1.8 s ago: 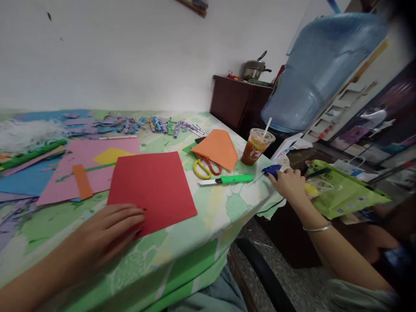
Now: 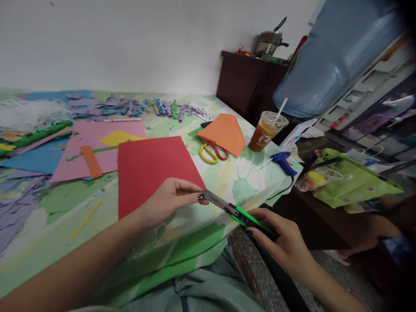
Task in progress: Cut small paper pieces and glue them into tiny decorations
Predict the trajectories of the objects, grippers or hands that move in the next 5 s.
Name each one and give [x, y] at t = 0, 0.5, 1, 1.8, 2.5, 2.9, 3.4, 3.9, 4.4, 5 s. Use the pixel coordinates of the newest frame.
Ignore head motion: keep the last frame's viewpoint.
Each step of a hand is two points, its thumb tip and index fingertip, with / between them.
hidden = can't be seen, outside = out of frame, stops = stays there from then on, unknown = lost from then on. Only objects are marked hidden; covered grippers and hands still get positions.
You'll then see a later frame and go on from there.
green utility knife: [242, 216] [235, 215] [228, 218] [232, 215] [242, 188] [243, 190] [243, 188] [243, 189] [243, 191] [242, 193]
left hand: [204, 196]/[208, 198] [200, 188]/[202, 193] [199, 191]/[195, 192] [195, 192]/[197, 188] [192, 193]/[203, 197] [193, 194]/[205, 197] [188, 191]/[202, 198] [193, 195]/[206, 196] stops
right hand: [251, 228]/[246, 217] [241, 228]/[238, 216] [231, 228]/[230, 219] [235, 222]/[234, 214] [252, 192]/[245, 183] [251, 189]/[242, 183] [249, 188]/[241, 181] [251, 189]/[241, 183] [251, 191]/[241, 185] [252, 194]/[242, 187]

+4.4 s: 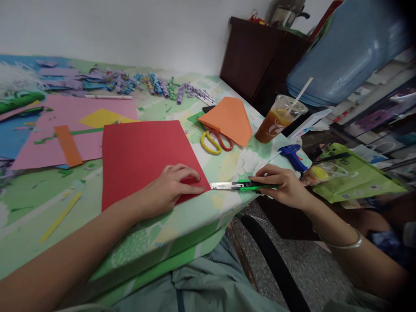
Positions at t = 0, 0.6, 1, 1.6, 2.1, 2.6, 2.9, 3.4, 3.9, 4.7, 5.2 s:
green utility knife: [248, 185] [246, 188] [245, 189] [246, 190] [246, 189] [249, 190] [248, 188] [247, 194] [245, 196] [250, 196] [256, 201]
left hand: [193, 190]/[207, 193] [192, 190]/[205, 193] [192, 189]/[205, 191] [190, 189]/[204, 191] [186, 192]/[198, 196] [187, 192]/[201, 193] [187, 192]/[201, 195] [188, 193]/[201, 196] [188, 193]/[201, 197] [192, 190]/[204, 187] [202, 186]/[213, 191]
right hand: [259, 187]/[248, 180] [260, 191]/[249, 182] [259, 191]/[248, 183] [259, 192]/[248, 184] [259, 191]/[248, 184] [262, 192]/[251, 184] [258, 191]/[250, 183] [259, 196]/[247, 188] [258, 199]/[246, 191] [263, 200]/[253, 190] [272, 206]/[262, 195]

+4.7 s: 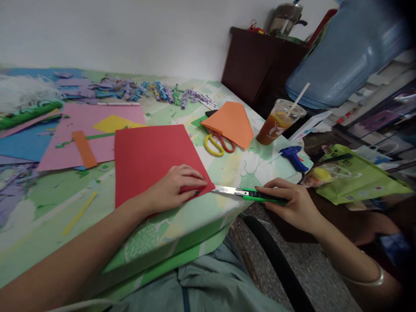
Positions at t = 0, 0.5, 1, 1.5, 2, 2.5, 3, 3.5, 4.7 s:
green utility knife: [252, 195] [258, 200] [262, 192] [263, 195] [265, 196] [264, 198] [258, 201] [249, 205] [257, 209]
left hand: [197, 189]/[207, 187] [206, 186]/[216, 190] [208, 182]/[221, 187] [208, 182]/[214, 191] [206, 185]/[212, 196] [197, 191]/[200, 198] [191, 198]/[199, 199] [190, 203]/[197, 199] [184, 200]/[198, 195]
right hand: [265, 199]/[254, 190] [273, 205]/[264, 194] [274, 201]/[268, 189] [275, 203]/[269, 192] [275, 206]/[270, 194] [276, 207]/[270, 196] [270, 213]/[263, 197] [259, 218]/[252, 203] [263, 223]/[260, 208]

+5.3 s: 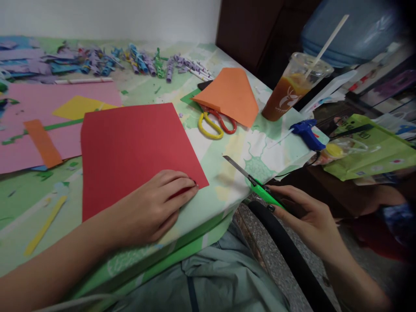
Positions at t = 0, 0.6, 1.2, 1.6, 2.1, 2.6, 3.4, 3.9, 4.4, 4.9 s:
green utility knife: [263, 192] [261, 195] [261, 200] [259, 197] [259, 198] [257, 200] [256, 199] [251, 173] [247, 168] [247, 168]
left hand: [179, 206]/[199, 193] [182, 205]/[199, 194] [177, 202]/[198, 191] [183, 202]/[200, 190] [187, 204]/[201, 192] [186, 203]/[199, 189] [184, 199]/[195, 191] [184, 198]/[194, 188] [183, 199]/[192, 189] [182, 203]/[193, 194]
right hand: [271, 206]/[267, 189] [269, 208]/[265, 193] [269, 213]/[265, 198] [270, 212]/[265, 195] [268, 212]/[264, 196] [266, 214]/[262, 197] [266, 214]/[263, 198] [264, 185]/[262, 172] [223, 195]/[212, 180] [202, 206]/[194, 189]

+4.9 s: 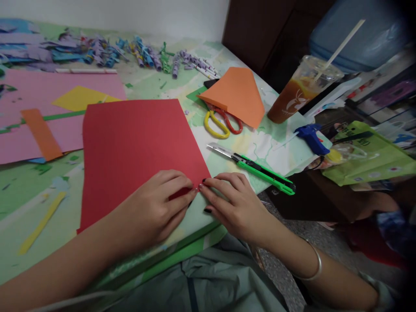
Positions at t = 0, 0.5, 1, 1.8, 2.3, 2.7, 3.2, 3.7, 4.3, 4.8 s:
green utility knife: [256, 169] [256, 169] [248, 165] [255, 233] [252, 231] [253, 234] [253, 230] [250, 233] [242, 235] [240, 232]
large red paper sheet: [139, 156] [140, 159] [150, 152] stops
right hand: [209, 207]/[200, 189] [205, 208]/[199, 184] [251, 180]/[251, 160] [273, 254]/[259, 230] [268, 253]/[256, 226] [270, 257]/[258, 230] [268, 254]/[257, 225] [267, 261]/[253, 228] [261, 268]/[250, 232] [257, 266]/[247, 230]

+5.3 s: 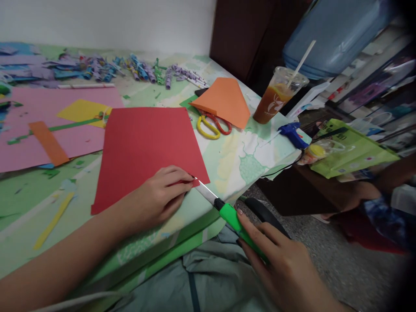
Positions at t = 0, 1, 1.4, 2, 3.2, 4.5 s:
green utility knife: [232, 218] [250, 166] [235, 145] [249, 150] stops
left hand: [185, 192]/[197, 189] [191, 190]/[197, 187] [188, 180]/[198, 183] [137, 135]/[134, 135] [137, 145]/[137, 142] [143, 144]/[135, 145]
right hand: [246, 242]/[237, 214] [264, 176]/[260, 167] [238, 131]/[229, 129] [154, 136]/[140, 131] [140, 139]/[146, 135] [149, 143]/[150, 138]

